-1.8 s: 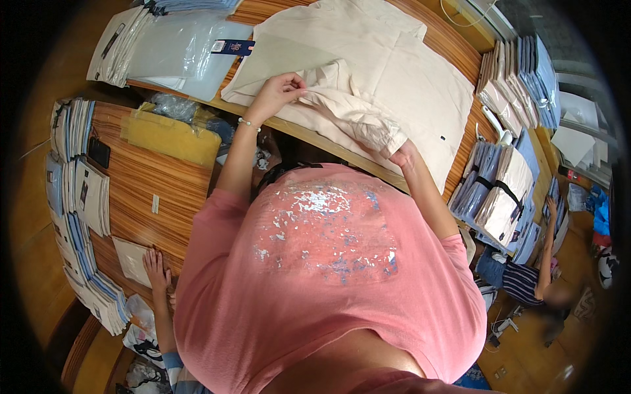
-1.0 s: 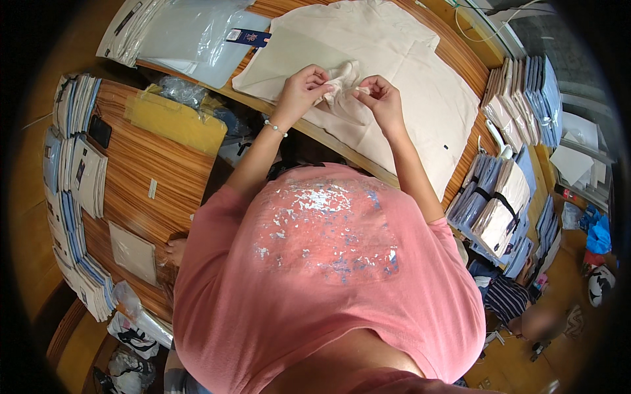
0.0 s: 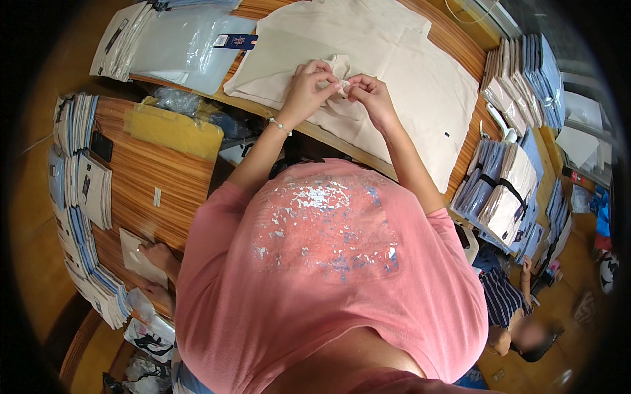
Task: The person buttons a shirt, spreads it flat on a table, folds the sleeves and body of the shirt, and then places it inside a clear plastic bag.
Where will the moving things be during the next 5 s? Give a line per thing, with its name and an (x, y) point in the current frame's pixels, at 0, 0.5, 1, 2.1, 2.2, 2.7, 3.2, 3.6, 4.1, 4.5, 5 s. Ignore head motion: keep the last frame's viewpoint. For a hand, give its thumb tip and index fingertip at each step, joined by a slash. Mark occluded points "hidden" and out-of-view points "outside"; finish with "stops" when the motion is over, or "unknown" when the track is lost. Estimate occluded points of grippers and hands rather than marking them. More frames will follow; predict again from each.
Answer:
left hand: (339, 88)/(335, 83) (317, 78)/(316, 75) (311, 91)/(308, 83) (334, 86)/(326, 80) (335, 86)/(327, 80) (340, 87)/(338, 85) (338, 85)/(336, 79) (336, 90)/(337, 86) (334, 89)/(335, 85) (335, 80)/(333, 78) (334, 80)/(333, 78)
right hand: (348, 87)/(344, 85) (361, 86)/(356, 83) (380, 86)/(376, 84) (345, 87)/(349, 85) (347, 86)/(348, 85) (345, 88)/(345, 87) (344, 90)/(347, 87) (342, 93)/(344, 91) (337, 93)/(340, 93) stops

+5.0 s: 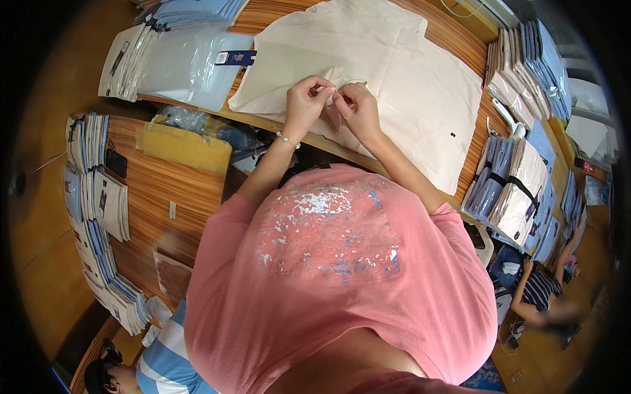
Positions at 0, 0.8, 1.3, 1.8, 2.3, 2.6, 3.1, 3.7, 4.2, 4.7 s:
cream long-sleeved shirt: (361, 81) (362, 80) (361, 80) (360, 80) (365, 86) (370, 89) (378, 95) (375, 86) (381, 105) (377, 115)
left hand: (333, 90)/(332, 88) (330, 94)/(332, 90) (325, 96)/(324, 84) (331, 115)/(344, 119) (250, 90)/(264, 88) (251, 92)/(258, 91) (313, 89)/(308, 68) (331, 6)/outside (294, 56)/(287, 43) (327, 116)/(330, 110)
right hand: (337, 98)/(340, 98) (338, 100)/(341, 100) (357, 97)/(353, 90) (382, 70)/(376, 58) (420, 137)/(417, 126) (418, 171)/(412, 156) (455, 152)/(455, 144) (475, 78)/(474, 67) (492, 161)/(492, 153) (468, 184)/(467, 175)

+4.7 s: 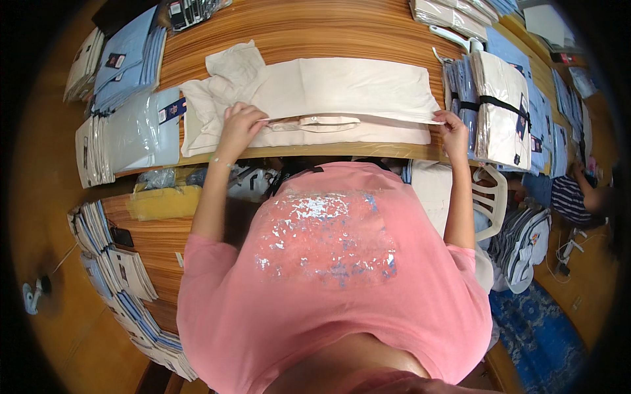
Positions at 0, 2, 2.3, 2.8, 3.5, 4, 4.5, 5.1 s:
cream long-sleeved shirt: (311, 100) (304, 108) (304, 106) (286, 110) (281, 102) (272, 104) stops
left hand: (265, 124)/(266, 117) (325, 112)/(316, 110) (316, 105)/(311, 105) (349, 133)/(339, 134) (236, 107)/(237, 110) (224, 107)/(223, 108) (221, 106)/(220, 106) (220, 113)/(220, 113)
right hand: (442, 125)/(436, 117) (336, 98)/(332, 91) (339, 97)/(332, 92) (286, 111)/(272, 105) (284, 125)/(262, 114) (272, 134)/(250, 123) (285, 131)/(272, 122) (290, 121)/(276, 121)

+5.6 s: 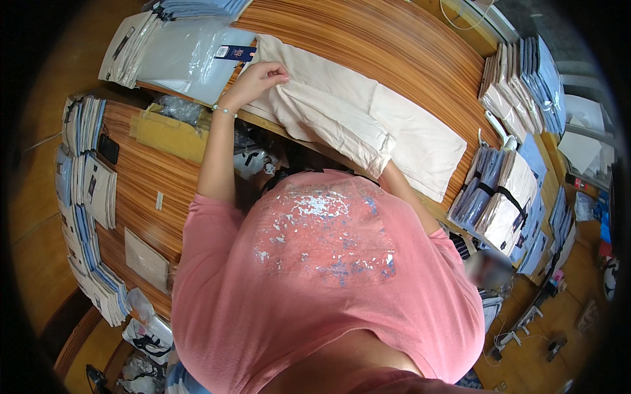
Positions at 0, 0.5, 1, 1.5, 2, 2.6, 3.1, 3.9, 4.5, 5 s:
left hand: (286, 80)/(282, 80) (300, 92)/(298, 93) (302, 97)/(301, 94) (311, 99)/(310, 96) (324, 99)/(322, 97) (327, 99)/(325, 99) (295, 89)/(293, 89) (314, 99)/(314, 98) (319, 102)/(317, 101) (319, 105)/(321, 99)
right hand: (356, 125)/(339, 121) (361, 124)/(346, 120) (346, 123)/(344, 122) (338, 95)/(343, 99) (332, 98)/(330, 99) (336, 98)/(333, 99) (330, 97)/(327, 101) (325, 97)/(326, 101) (325, 105)/(324, 104) (325, 106)/(323, 106)

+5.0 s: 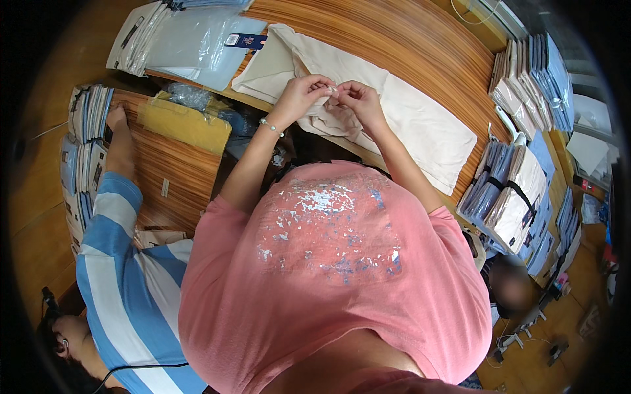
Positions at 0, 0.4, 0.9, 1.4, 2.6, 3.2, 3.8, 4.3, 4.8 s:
cream long-sleeved shirt: (358, 98) (359, 99) (360, 99) (360, 99) (359, 100) (361, 105) (363, 106) (365, 110) (365, 105)
left hand: (329, 92)/(332, 86) (328, 91)/(328, 86) (330, 90)/(331, 86) (327, 82)/(327, 80) (325, 78)/(317, 81) (310, 59)/(292, 70) (286, 53)/(282, 37) (391, 120)/(405, 101) (409, 115)/(410, 117)
right hand: (335, 93)/(334, 93) (331, 93)/(333, 94) (333, 91)/(333, 95) (333, 90)/(336, 90) (357, 108)/(353, 95) (363, 131)/(360, 116) (428, 114)/(435, 110) (446, 155)/(454, 156) (441, 144)/(437, 123)

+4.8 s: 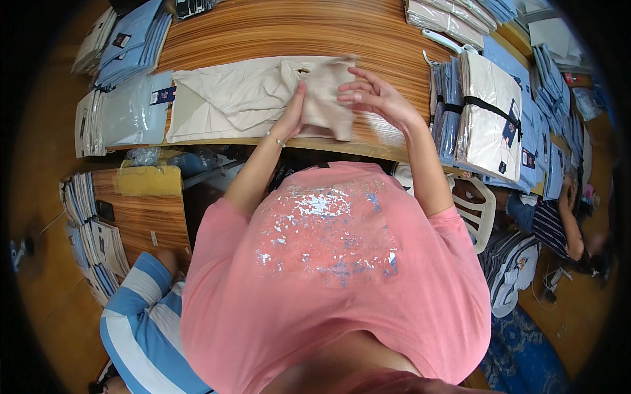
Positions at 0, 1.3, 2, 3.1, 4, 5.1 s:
cream long-sleeved shirt: (268, 98) (257, 96) (293, 94) (294, 92) (293, 95) (285, 84)
left hand: (314, 85)/(326, 86) (342, 129)/(328, 103) (237, 104)/(233, 96) (236, 94)/(239, 92) (254, 106)/(241, 106) (273, 81)/(282, 61)
right hand: (359, 95)/(352, 77) (355, 70)/(344, 67) (302, 59)/(307, 54) (288, 37)/(285, 39) (289, 45)/(285, 44) (330, 101)/(332, 100)

